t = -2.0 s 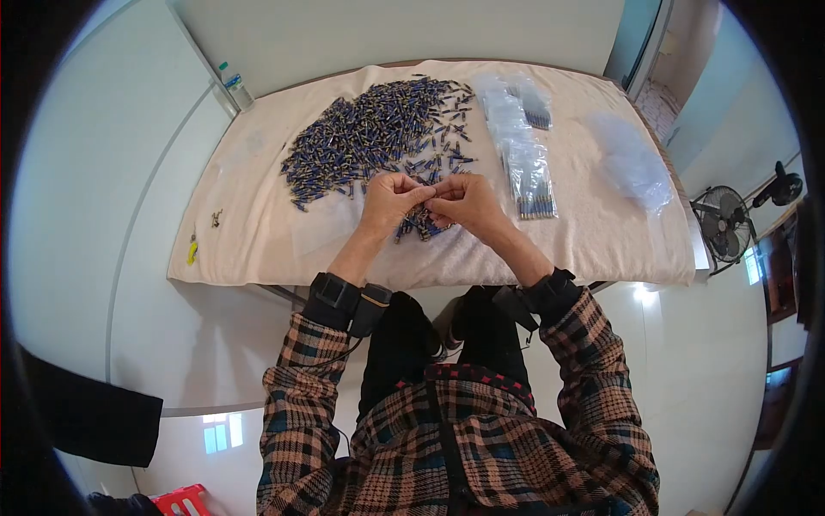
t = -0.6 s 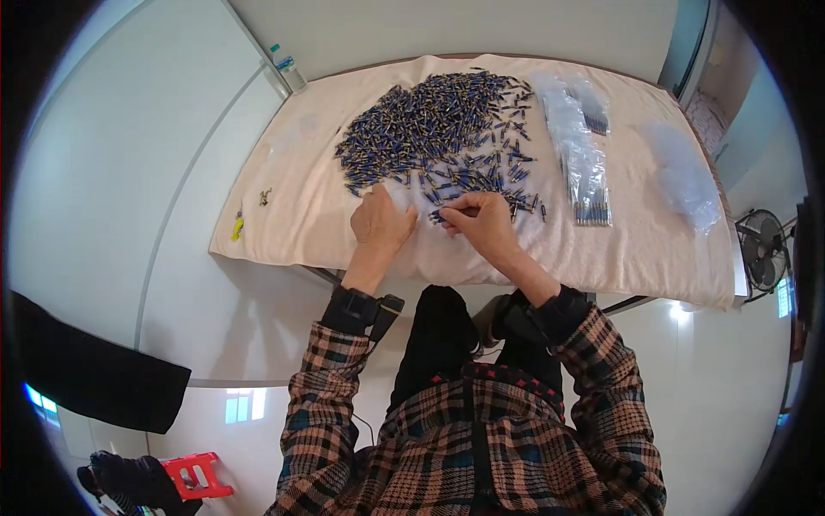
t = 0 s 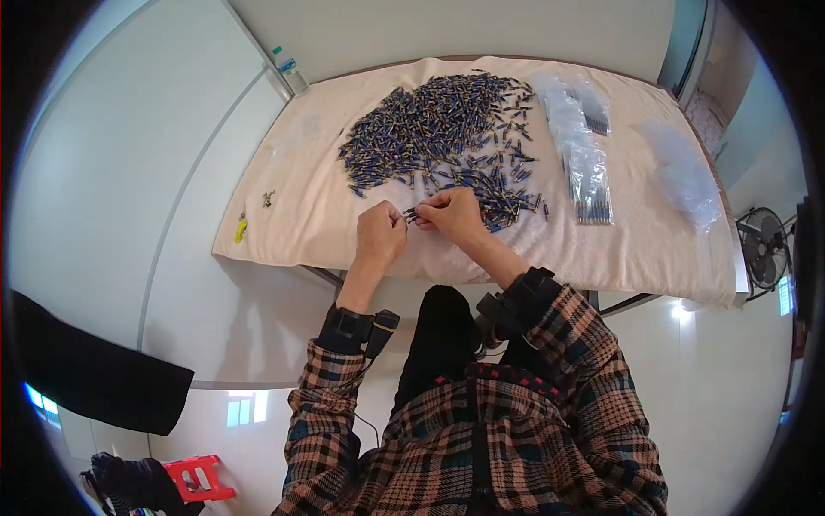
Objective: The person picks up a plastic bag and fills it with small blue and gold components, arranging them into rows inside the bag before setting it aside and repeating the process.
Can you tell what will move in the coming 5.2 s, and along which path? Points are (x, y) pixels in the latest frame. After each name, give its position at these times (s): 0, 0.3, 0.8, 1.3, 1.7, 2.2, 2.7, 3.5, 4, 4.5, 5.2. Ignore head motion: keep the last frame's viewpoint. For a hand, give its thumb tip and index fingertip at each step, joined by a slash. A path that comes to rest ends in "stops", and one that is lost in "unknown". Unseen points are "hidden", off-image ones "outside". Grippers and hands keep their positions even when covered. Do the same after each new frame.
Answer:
bunch of blue and gold components: hidden hidden hidden hidden hidden hidden (490, 209) (485, 195) (478, 193) (481, 206) (508, 209)
left hand: (401, 219)/(396, 222) (416, 225)/(412, 227) (415, 224)/(417, 223) (406, 215)/(405, 215) (402, 215)/(403, 202) (400, 217)/(402, 204) (484, 229)/(477, 213) (474, 198)/(477, 204) (468, 194)/(472, 202) (476, 207)/(480, 218) (480, 213)/(472, 207)
right hand: (417, 207)/(418, 209) (420, 209)/(422, 209) (420, 216)/(424, 212) (415, 206)/(421, 202) (417, 207)/(423, 204) (454, 190)/(451, 181) (497, 210)/(499, 195) (497, 189)/(496, 192) (494, 193)/(494, 184) (490, 199)/(483, 196) (513, 206)/(512, 207)

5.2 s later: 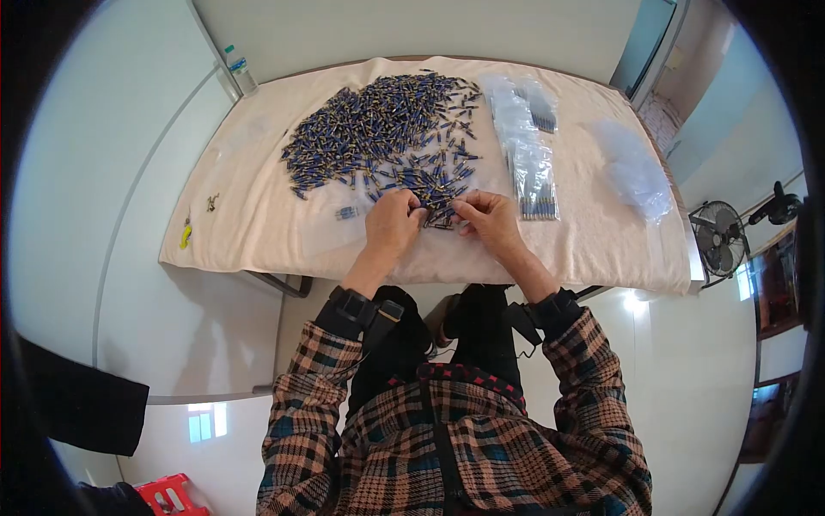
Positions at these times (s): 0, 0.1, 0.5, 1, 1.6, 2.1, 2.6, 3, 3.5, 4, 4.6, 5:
clear plastic bag: (342, 217) (342, 217) (342, 217) (342, 217) (359, 213) (357, 212) (351, 219) (345, 222) (340, 222) stops
bunch of blue and gold components: (450, 206) (447, 208) (430, 219) (414, 247) (384, 218) (363, 215) (354, 222) (349, 224) (344, 224) stops
left hand: (421, 211)/(414, 206) (420, 210)/(412, 206) (420, 225)/(417, 221) (403, 251)/(400, 246) (365, 220)/(349, 221) (355, 219)/(350, 225) (342, 222)/(343, 226) (334, 245)/(338, 240) (337, 254)/(344, 246) (340, 253)/(348, 244) (400, 206)/(402, 188) (416, 212)/(417, 192)
right hand: (455, 203)/(454, 204) (452, 206)/(451, 206) (439, 214)/(436, 211) (421, 237)/(419, 235) (390, 214)/(392, 215) (365, 212)/(368, 214) (359, 221)/(360, 215) (362, 222)/(365, 214) (360, 225)/(362, 217) (361, 216)/(364, 209) (433, 207)/(426, 184) (434, 207)/(435, 187)

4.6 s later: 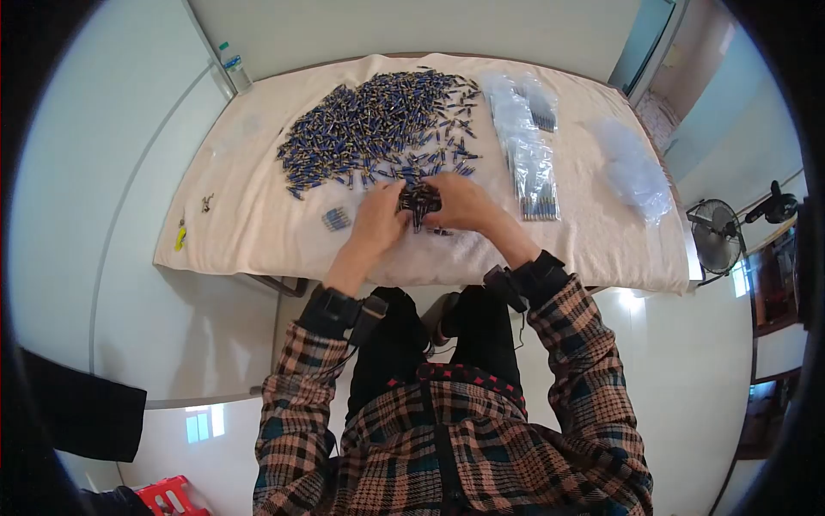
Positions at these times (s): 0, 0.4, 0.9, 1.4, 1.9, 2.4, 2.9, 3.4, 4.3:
bunch of blue and gold components: (419, 199) (427, 198) (428, 193) (429, 187) (436, 186) (436, 187) (433, 187) (433, 188) (420, 206)
left hand: (399, 207)/(402, 188) (415, 212)/(417, 192) (421, 201)/(419, 193) (415, 188)/(419, 183) (432, 191)/(432, 184) (423, 191)/(424, 185) (416, 190)/(417, 186) (414, 188)/(418, 186) (415, 210)/(419, 200)
right hand: (433, 207)/(426, 184) (434, 208)/(436, 187) (440, 197)/(439, 187) (444, 195)/(437, 184) (443, 190)/(439, 183) (451, 182)/(445, 183) (450, 182)/(447, 187) (447, 183)/(446, 187) (427, 209)/(427, 209)

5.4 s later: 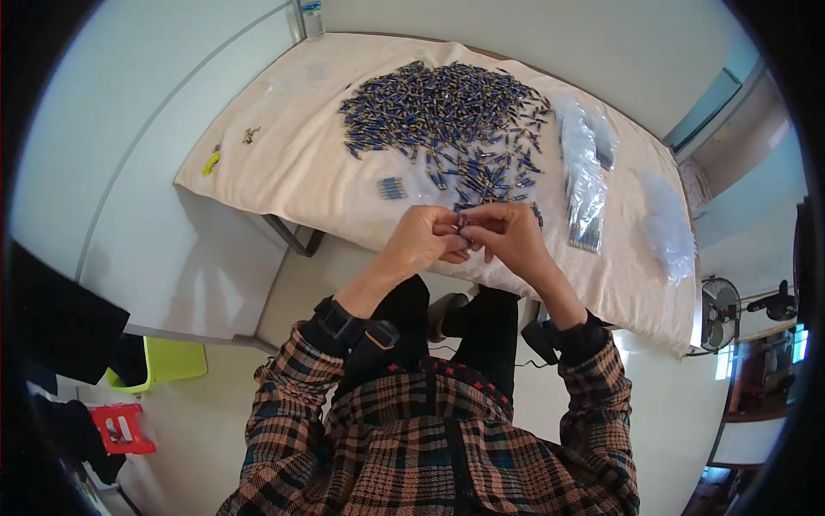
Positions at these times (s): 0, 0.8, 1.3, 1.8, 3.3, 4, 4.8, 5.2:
bunch of blue and gold components: (460, 224) (434, 189) (415, 192) (410, 195) (400, 205) (400, 205) hidden hidden
left hand: (464, 241)/(469, 229) (393, 197)/(385, 186) (387, 198)/(382, 187) (385, 197)/(381, 187) (385, 198)/(383, 190) (384, 198)/(384, 193) (391, 207)/(388, 195) (389, 205)/(400, 187)
right hand: (466, 230)/(465, 227) (442, 182)/(441, 184) (419, 187)/(420, 191) (414, 188)/(416, 193) (412, 211)/(413, 197) (410, 204)/(414, 199) (420, 203)/(425, 192) (487, 183)/(494, 179)

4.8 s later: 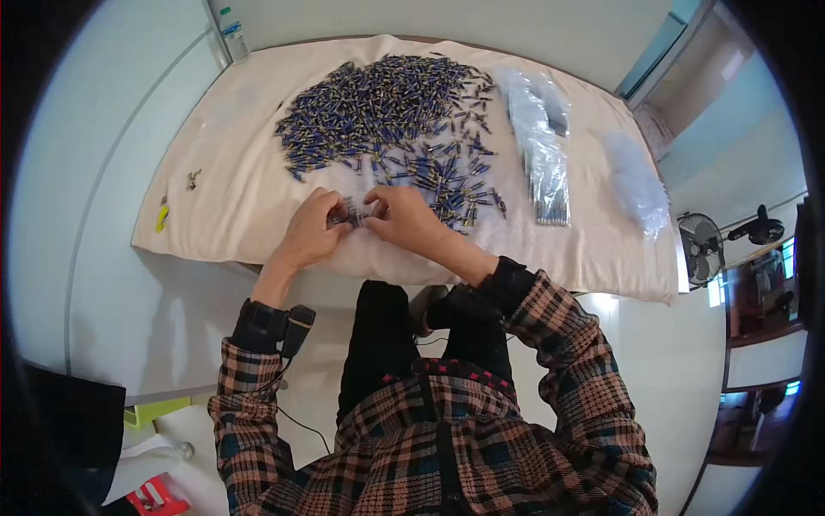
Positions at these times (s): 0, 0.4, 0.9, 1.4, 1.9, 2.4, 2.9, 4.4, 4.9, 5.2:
single blue and gold component: hidden (433, 180) (390, 207) (366, 221) hidden hidden hidden hidden hidden hidden
left hand: (346, 228)/(340, 216) (343, 225)/(351, 204) (346, 228)/(349, 207) (345, 229)/(347, 211) (324, 213)/(326, 196) (330, 206)/(345, 178) (337, 226)/(335, 194) (337, 224)/(333, 213) stops
right hand: (374, 217)/(376, 204) (439, 180)/(446, 173) (399, 203)/(400, 204) (372, 223)/(375, 219) (371, 227)/(376, 218) (371, 206)/(372, 197) (368, 208)/(368, 205) stops

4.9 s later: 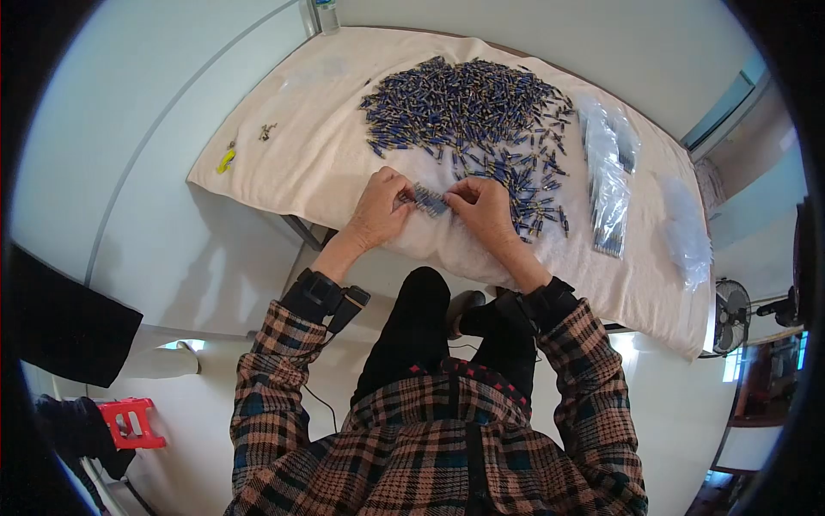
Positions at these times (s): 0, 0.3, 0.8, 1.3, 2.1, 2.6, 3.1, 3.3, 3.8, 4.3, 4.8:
clear plastic bag: (427, 199) (425, 201) (427, 201) (425, 202) (420, 203) (417, 199) (415, 199) (414, 201) (413, 208) (419, 221) (521, 238)
left hand: (409, 206)/(408, 195) (407, 204)/(406, 193) (406, 204)/(407, 195) (400, 202)/(404, 193) (400, 196)/(401, 185) (396, 178)/(423, 171) (399, 190)/(409, 188) (397, 194)/(407, 192) (397, 210)/(400, 206) (404, 207)/(403, 201) (491, 235)/(524, 218)
right hand: (448, 199)/(451, 195) (445, 201)/(450, 196) (449, 200)/(453, 196) (449, 199)/(454, 197) (441, 201)/(444, 196) (436, 194)/(436, 191) (431, 198)/(430, 197) (430, 196)/(428, 193) (428, 192)/(424, 188) (442, 203)/(438, 197) (548, 244)/(541, 234)

